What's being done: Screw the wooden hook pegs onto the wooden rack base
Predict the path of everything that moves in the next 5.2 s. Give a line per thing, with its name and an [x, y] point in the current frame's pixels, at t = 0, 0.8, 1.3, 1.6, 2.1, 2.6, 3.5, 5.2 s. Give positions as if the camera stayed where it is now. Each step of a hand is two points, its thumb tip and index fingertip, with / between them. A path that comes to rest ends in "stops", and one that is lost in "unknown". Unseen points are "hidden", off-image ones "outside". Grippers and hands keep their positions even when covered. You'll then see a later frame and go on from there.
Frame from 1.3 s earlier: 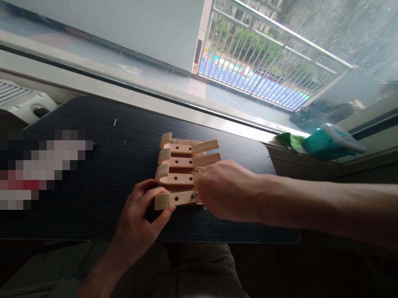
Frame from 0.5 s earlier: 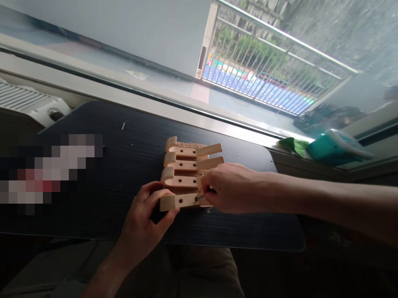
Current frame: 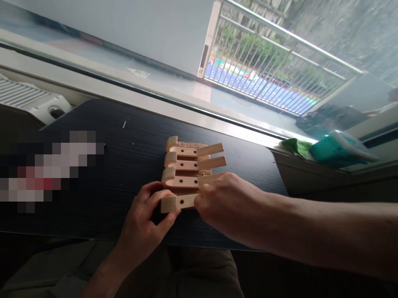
wooden rack with hook pegs: [188, 175] [188, 175] [188, 175] [189, 175] [190, 173] [192, 174] [196, 177] [192, 179]
black-handled screwdriver: [207, 197] [207, 198] [212, 197] [215, 197] [234, 180] [236, 183] [238, 196] [240, 193]
left hand: [174, 206]/[173, 195] [175, 207]/[173, 195] [174, 207]/[173, 196] [176, 208]/[173, 195] [174, 207]/[174, 190] [176, 208]/[175, 191] [181, 206]/[179, 196] [163, 124]/[167, 124]
right hand: [216, 204]/[220, 217] [213, 202]/[215, 208] [217, 215]/[222, 226] [215, 199]/[226, 212] [227, 186]/[228, 184] [227, 188]/[227, 189] [225, 201]/[222, 190] [234, 198]/[227, 188]

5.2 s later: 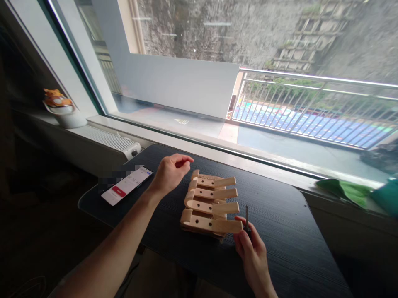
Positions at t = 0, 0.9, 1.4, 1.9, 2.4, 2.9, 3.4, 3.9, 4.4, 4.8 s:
wooden rack with hook pegs: [205, 204] [214, 204] [214, 203] [213, 203] [213, 204] [209, 203] [209, 204] [206, 203] [206, 201] [205, 198]
black-handled screwdriver: [247, 225] [246, 226] [245, 226] [245, 226] [257, 232] [220, 223] [215, 220] [216, 220] [216, 219] [209, 216]
left hand: [188, 162]/[191, 162] [201, 219]/[206, 226] [204, 216]/[206, 224] [204, 218]/[207, 224] [200, 214]/[213, 209] [196, 215]/[212, 204] [194, 216]/[211, 206] [188, 225]/[190, 208] [190, 221]/[191, 208] [188, 219]/[191, 208]
right hand: [239, 228]/[236, 219] [241, 228]/[234, 219] [239, 228]/[234, 220] [239, 229]/[233, 220] [250, 239]/[246, 223] [224, 228]/[218, 227] [218, 223]/[214, 226] [220, 222]/[220, 228] [220, 222]/[222, 229] [217, 223]/[214, 230]

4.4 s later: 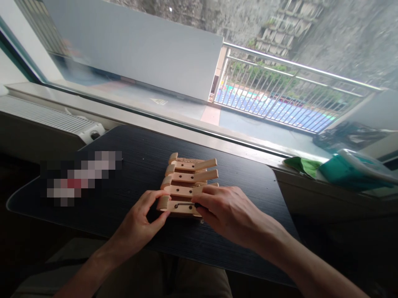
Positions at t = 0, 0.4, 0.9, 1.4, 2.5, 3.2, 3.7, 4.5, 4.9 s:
black-handled screwdriver: [195, 204] [188, 202] [191, 199] [192, 201] [194, 209] [190, 208] [183, 203] stops
left hand: [167, 209]/[168, 195] [165, 207]/[168, 195] [167, 209]/[170, 192] [174, 203]/[175, 193] [175, 208]/[181, 197] [179, 205]/[186, 207] [180, 203]/[185, 205] [179, 203]/[184, 207] [177, 203]/[184, 203]
right hand: [200, 207]/[202, 213] [197, 209]/[193, 216] [198, 202]/[198, 210] [196, 203]/[198, 211] [197, 211]/[197, 214] [195, 207]/[195, 214] [190, 199]/[188, 205] [188, 200]/[182, 205] [183, 198]/[181, 202]

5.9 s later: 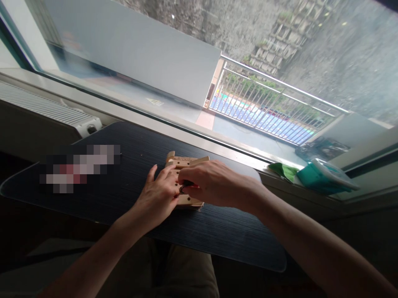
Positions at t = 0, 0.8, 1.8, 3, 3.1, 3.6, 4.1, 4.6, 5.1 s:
left hand: [175, 194]/[182, 193] [175, 194]/[179, 199] [173, 194]/[184, 187] [175, 197]/[176, 198] [175, 197]/[176, 199] [174, 197]/[176, 199] [173, 198]/[178, 195] [177, 199]/[178, 193] [176, 198]/[176, 198]

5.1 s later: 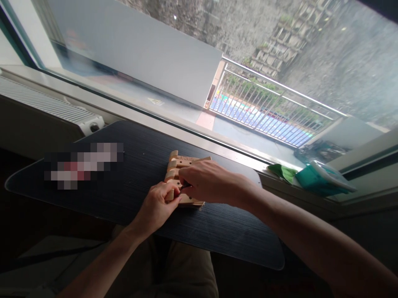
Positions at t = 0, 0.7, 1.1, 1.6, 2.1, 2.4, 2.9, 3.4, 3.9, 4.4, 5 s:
left hand: [179, 196]/[179, 196] [178, 195]/[178, 196] [178, 196]/[177, 197] [179, 195]/[178, 196] [178, 195]/[177, 196] [178, 196]/[179, 195] [173, 198]/[175, 186] [169, 199]/[172, 190] stops

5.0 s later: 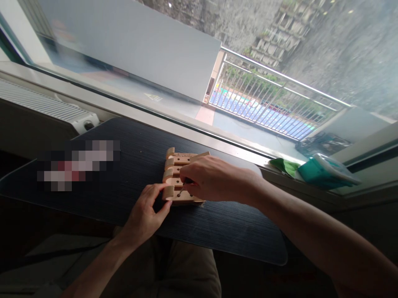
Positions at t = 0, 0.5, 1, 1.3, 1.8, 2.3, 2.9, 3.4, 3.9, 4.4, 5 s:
black-handled screwdriver: [185, 184] [193, 176] [188, 188] [182, 193] [181, 195] [179, 195] [178, 194] [176, 194] [181, 197] [194, 185] [190, 184]
left hand: [167, 198]/[170, 187] [168, 198]/[169, 188] [169, 198]/[169, 188] [170, 198]/[170, 188] [171, 199]/[170, 188] [163, 201]/[159, 192] [178, 218]/[182, 197] [182, 216]/[181, 198] [182, 215]/[181, 198] [181, 214]/[182, 196] [178, 215]/[181, 194]
right hand: [188, 183]/[193, 189] [196, 173]/[194, 178] [195, 190]/[185, 184] [186, 194]/[177, 191] [186, 195]/[180, 195] [184, 195]/[177, 194] [180, 200]/[179, 196] [179, 199]/[181, 198] [186, 200]/[182, 197] [200, 191]/[194, 184] [197, 183]/[193, 189]

